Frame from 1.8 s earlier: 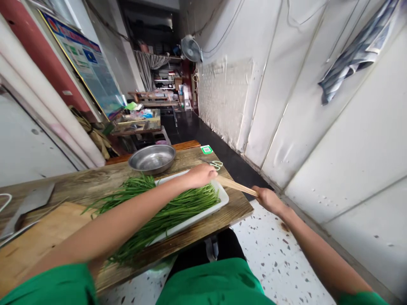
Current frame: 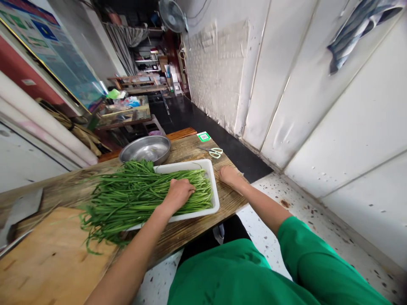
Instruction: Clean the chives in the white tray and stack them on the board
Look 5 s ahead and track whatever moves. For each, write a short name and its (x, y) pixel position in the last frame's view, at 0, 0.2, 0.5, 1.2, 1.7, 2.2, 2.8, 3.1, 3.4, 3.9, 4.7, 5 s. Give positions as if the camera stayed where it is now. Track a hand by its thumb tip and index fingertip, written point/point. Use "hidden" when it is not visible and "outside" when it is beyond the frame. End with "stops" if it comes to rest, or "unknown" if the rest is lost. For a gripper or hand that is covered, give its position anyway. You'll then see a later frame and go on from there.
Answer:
single bamboo skewer: hidden hidden (208, 139) (221, 193) (217, 196) (212, 195) (212, 196) (212, 196) (212, 196) (210, 198) (209, 196) (208, 195)
small bunch of chive stalks: hidden hidden (177, 192) (171, 181) (167, 181) (164, 181) (163, 181) (163, 181) (163, 181) (163, 181) (163, 182) (164, 185)
left hand: (195, 190)/(195, 193) (199, 191)/(199, 192) (204, 195)/(203, 196) (197, 178)/(199, 176) (192, 177)/(196, 176) (190, 177)/(193, 178) (189, 176)/(193, 178) (189, 177)/(193, 178) (190, 177)/(193, 179) (191, 178)/(193, 179) (190, 179)/(193, 180) (194, 183)/(196, 187)

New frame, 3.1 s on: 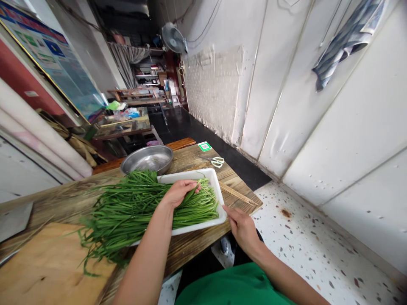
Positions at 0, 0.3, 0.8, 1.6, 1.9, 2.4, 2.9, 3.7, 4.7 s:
single bamboo skewer: (221, 204) (221, 205) (219, 207) (219, 204) (218, 203) (219, 195) (226, 204) stops
small bunch of chive stalks: (172, 190) (172, 190) (172, 190) (173, 191) (174, 194) (184, 206) (192, 213) stops
left hand: (198, 185)/(201, 187) (199, 185)/(201, 187) (199, 186)/(201, 188) (199, 187)/(201, 189) (204, 191)/(206, 195) (210, 190)/(212, 191) (212, 205)/(213, 206) (206, 191)/(207, 191) (207, 184)/(210, 186)
right hand: (230, 216)/(221, 206) (230, 216)/(221, 207) (228, 218)/(218, 208) (225, 215)/(217, 209) (223, 212)/(214, 207) (224, 200)/(220, 203) (231, 209)/(226, 212) (232, 216)/(224, 205) (231, 219)/(222, 206)

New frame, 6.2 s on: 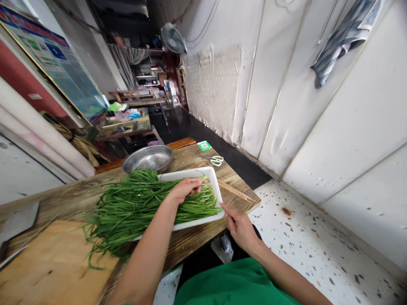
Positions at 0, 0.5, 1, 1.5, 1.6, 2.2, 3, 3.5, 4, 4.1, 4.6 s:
single bamboo skewer: (219, 202) (219, 203) (223, 206) (222, 194) (222, 194) (225, 203) (223, 202) (221, 203) (221, 202) (221, 202) (224, 204)
left hand: (204, 181)/(207, 184) (203, 182)/(206, 186) (205, 184)/(205, 191) (219, 196)/(216, 205) (215, 192)/(217, 196) (206, 197)/(205, 197) (208, 181)/(210, 183) (206, 182)/(208, 185) (207, 182)/(206, 188) stops
right hand: (227, 216)/(219, 204) (227, 216)/(220, 204) (227, 213)/(226, 196) (224, 202)/(222, 188) (225, 201)/(222, 188) (229, 212)/(226, 197) (227, 210)/(221, 197) (227, 211)/(219, 199) (227, 212)/(219, 200) (227, 212)/(219, 200) (227, 211)/(223, 196)

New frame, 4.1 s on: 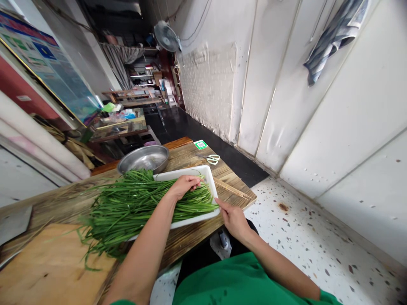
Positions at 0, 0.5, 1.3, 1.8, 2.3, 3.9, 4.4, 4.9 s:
small bunch of chive stalks: (184, 212) (186, 212) (185, 209) (185, 210) (186, 213) hidden hidden (194, 210)
left hand: (202, 181)/(201, 187) (201, 182)/(200, 188) (213, 194)/(212, 199) (211, 194)/(211, 200) (206, 197)/(204, 198) unknown
right hand: (222, 209)/(214, 198) (222, 208)/(218, 194) (219, 201)/(217, 186) (219, 200)/(215, 191) (221, 209)/(217, 198) unknown

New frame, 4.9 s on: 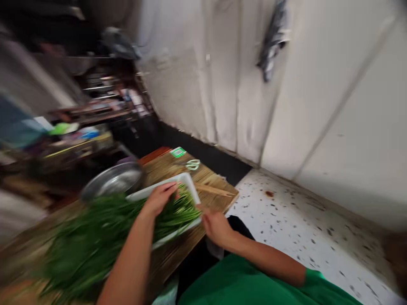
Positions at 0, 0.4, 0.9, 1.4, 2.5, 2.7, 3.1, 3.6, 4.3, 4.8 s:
small bunch of chive stalks: (170, 227) (161, 233) stops
left hand: (182, 183)/(185, 183) (176, 192)/(180, 191) (175, 192)/(177, 194) (175, 192)/(179, 193) (175, 193)/(178, 193) (175, 193)/(178, 193) (176, 193)/(178, 195) (175, 190)/(179, 191) (186, 202)/(187, 209) (183, 202)/(186, 205)
right hand: (199, 220)/(194, 211) (199, 221)/(192, 211) (200, 220)/(194, 210) (199, 220)/(193, 211) (199, 221)/(193, 211) (199, 221)/(192, 212) (199, 221)/(195, 206) (198, 220)/(195, 204) (197, 215)/(197, 197) (196, 212)/(193, 199)

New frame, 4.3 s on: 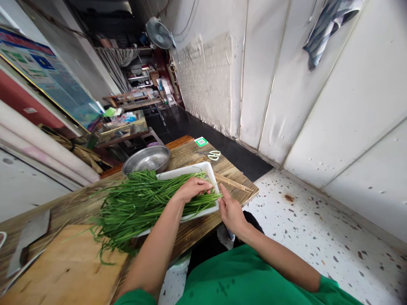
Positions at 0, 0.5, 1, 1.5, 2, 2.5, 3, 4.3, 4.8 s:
left hand: (212, 186)/(211, 192) (209, 186)/(211, 189) (207, 185)/(205, 187) (202, 178)/(204, 178) (202, 175)/(202, 174) (203, 175)/(203, 173) (203, 175)/(202, 173) (203, 177)/(204, 176) (213, 189)/(215, 187)

